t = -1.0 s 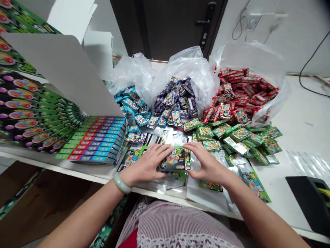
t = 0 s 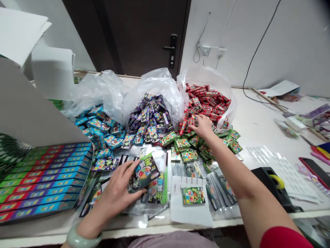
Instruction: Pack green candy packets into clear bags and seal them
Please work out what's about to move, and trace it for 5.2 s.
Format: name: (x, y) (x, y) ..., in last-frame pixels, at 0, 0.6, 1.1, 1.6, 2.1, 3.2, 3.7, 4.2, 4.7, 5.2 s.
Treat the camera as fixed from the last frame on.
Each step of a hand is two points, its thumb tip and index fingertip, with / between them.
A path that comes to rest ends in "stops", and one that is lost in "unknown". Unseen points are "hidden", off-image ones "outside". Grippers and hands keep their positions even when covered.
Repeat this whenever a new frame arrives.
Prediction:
clear bag with black printed card: (144, 173) (141, 172) (143, 176) (148, 175) (157, 176) (133, 176) (127, 174) (120, 180) (132, 199) (141, 230)
red candy packet: (193, 122) (195, 126) (194, 146) (194, 152) (180, 173) hidden hidden hidden hidden hidden
purple candy packet: hidden hidden hidden hidden hidden (155, 136) (152, 152) (150, 172) (158, 186) (161, 232)
red candy packet: (183, 127) (176, 134) (167, 139) stops
left hand: (142, 185)/(140, 161) (141, 185)/(138, 161) (143, 188)/(141, 163) (147, 190)/(146, 164) (154, 193)/(154, 164) (134, 192)/(127, 165) (131, 188)/(122, 163) (127, 196)/(111, 171) (135, 219)/(127, 186) outside/(135, 210)
right hand: (189, 126)/(191, 118) (198, 125)/(198, 121) (191, 142)/(192, 138) (197, 161)/(190, 144) (185, 187)/(172, 168) (154, 141)/(151, 130) (157, 147)/(160, 147) (153, 182)/(147, 161) (163, 197)/(147, 176) (171, 246)/(147, 217)

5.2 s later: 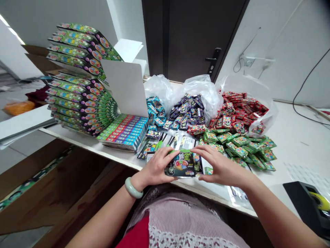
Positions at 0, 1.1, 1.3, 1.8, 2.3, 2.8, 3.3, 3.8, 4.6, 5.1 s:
clear bag with black printed card: (180, 164) (160, 147) (161, 146) (156, 144) (161, 144) (172, 147) (178, 151) (182, 158) (179, 161) (177, 162)
blue candy packet: hidden (159, 122) (157, 122) (176, 126) (179, 140) (186, 142) (190, 150) hidden hidden hidden
left hand: (176, 177)/(180, 150) (159, 162)/(156, 138) (160, 161)/(157, 137) (157, 156)/(154, 135) (161, 155)/(159, 136) (170, 158)/(171, 137) (173, 164)/(176, 142) (180, 149)/(179, 140) (174, 144)/(174, 144) (175, 145)/(174, 145)
right hand: (201, 175)/(191, 149) (158, 124)/(161, 120) (157, 127)/(159, 121) (177, 129)/(177, 128) (183, 148)/(176, 133) (188, 151)/(181, 134) (188, 161)/(183, 141) (190, 145)/(187, 141) (189, 147)/(189, 146) (182, 146)/(184, 147)

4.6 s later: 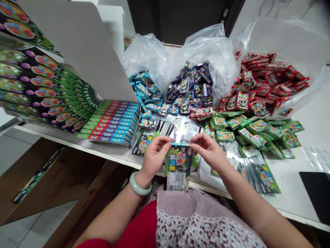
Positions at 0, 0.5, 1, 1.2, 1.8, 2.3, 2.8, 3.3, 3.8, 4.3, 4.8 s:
clear bag with black printed card: (179, 166) (177, 169) (175, 171) (180, 170) (183, 164) (182, 164) (181, 165) (180, 165) (178, 170) (134, 136) (100, 104)
green candy packet: hidden hidden hidden hidden hidden hidden hidden hidden hidden (116, 115) (78, 87)
red candy packet: hidden hidden hidden hidden hidden hidden hidden hidden hidden (128, 126) (95, 99)
purple candy packet: hidden hidden hidden hidden hidden hidden hidden hidden hidden (138, 138) (108, 111)
blue candy packet: hidden hidden hidden hidden hidden hidden hidden hidden hidden (144, 149) (117, 120)
left hand: (171, 144)/(171, 143) (173, 145)/(171, 145) (170, 155)/(171, 150) (172, 153)/(175, 151) (175, 145)/(175, 143) (174, 145)/(175, 143) (178, 147)/(180, 147) (183, 147)/(178, 145) (177, 163)/(173, 156) (116, 153)/(124, 142) (106, 125)/(110, 126)
right hand: (191, 146)/(191, 144) (182, 146)/(185, 147) (186, 156)/(184, 155) (189, 154)/(186, 151) (242, 158)/(239, 157) (245, 160)/(245, 162) (183, 145)/(185, 147) (183, 143)/(185, 144) (182, 146)/(182, 150) (139, 127)/(143, 118) (111, 106)/(105, 92)

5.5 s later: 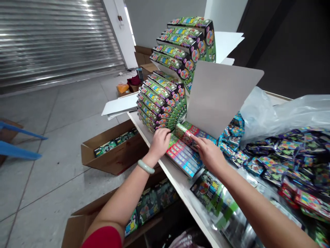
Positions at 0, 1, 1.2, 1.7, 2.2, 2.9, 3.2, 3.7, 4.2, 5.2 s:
candy display box with lid: (186, 152) (186, 152) (186, 152) (190, 147) (188, 149) (188, 145) (188, 144) (203, 159) (204, 162) (209, 160)
left hand: (173, 135)/(176, 132) (174, 137)/(178, 135) (176, 138)/(178, 138) (184, 144)/(184, 135) (173, 133)/(175, 129) unknown
right hand: (197, 144)/(190, 134) (198, 150)/(195, 142) (209, 160)/(204, 152) (187, 168)/(193, 151) (194, 173)/(192, 158) (204, 178)/(203, 165) (202, 166)/(204, 154) (222, 186)/(223, 172) (260, 120)/(239, 122) (240, 147)/(246, 134)

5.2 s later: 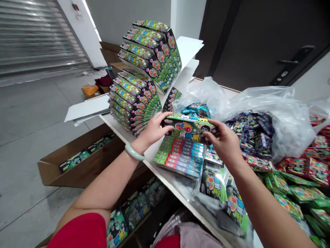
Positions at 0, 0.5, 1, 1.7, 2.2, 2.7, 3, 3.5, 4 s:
candy display box with lid: (183, 148) (184, 156) (184, 152) stops
left hand: (174, 128)/(174, 115) (162, 159)/(167, 146) (161, 165)/(163, 154) (157, 166)/(156, 166) (158, 165)/(156, 167) (158, 165)/(156, 167) (158, 165)/(155, 168) (158, 166)/(156, 167) (159, 165)/(165, 159)
right hand: (204, 132)/(208, 121) (199, 174)/(201, 154) (198, 178)/(196, 168) (199, 179)/(196, 168) (201, 179)/(195, 168) (197, 179)/(193, 169) (197, 180)/(192, 170) stops

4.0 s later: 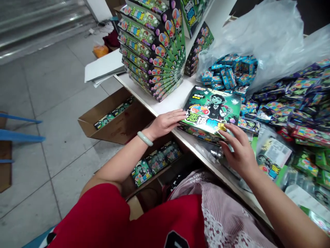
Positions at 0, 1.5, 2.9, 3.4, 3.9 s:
left hand: (181, 125)/(189, 119) (194, 124)/(180, 83) unknown
right hand: (222, 143)/(219, 131) (248, 106)/(242, 99) outside outside outside

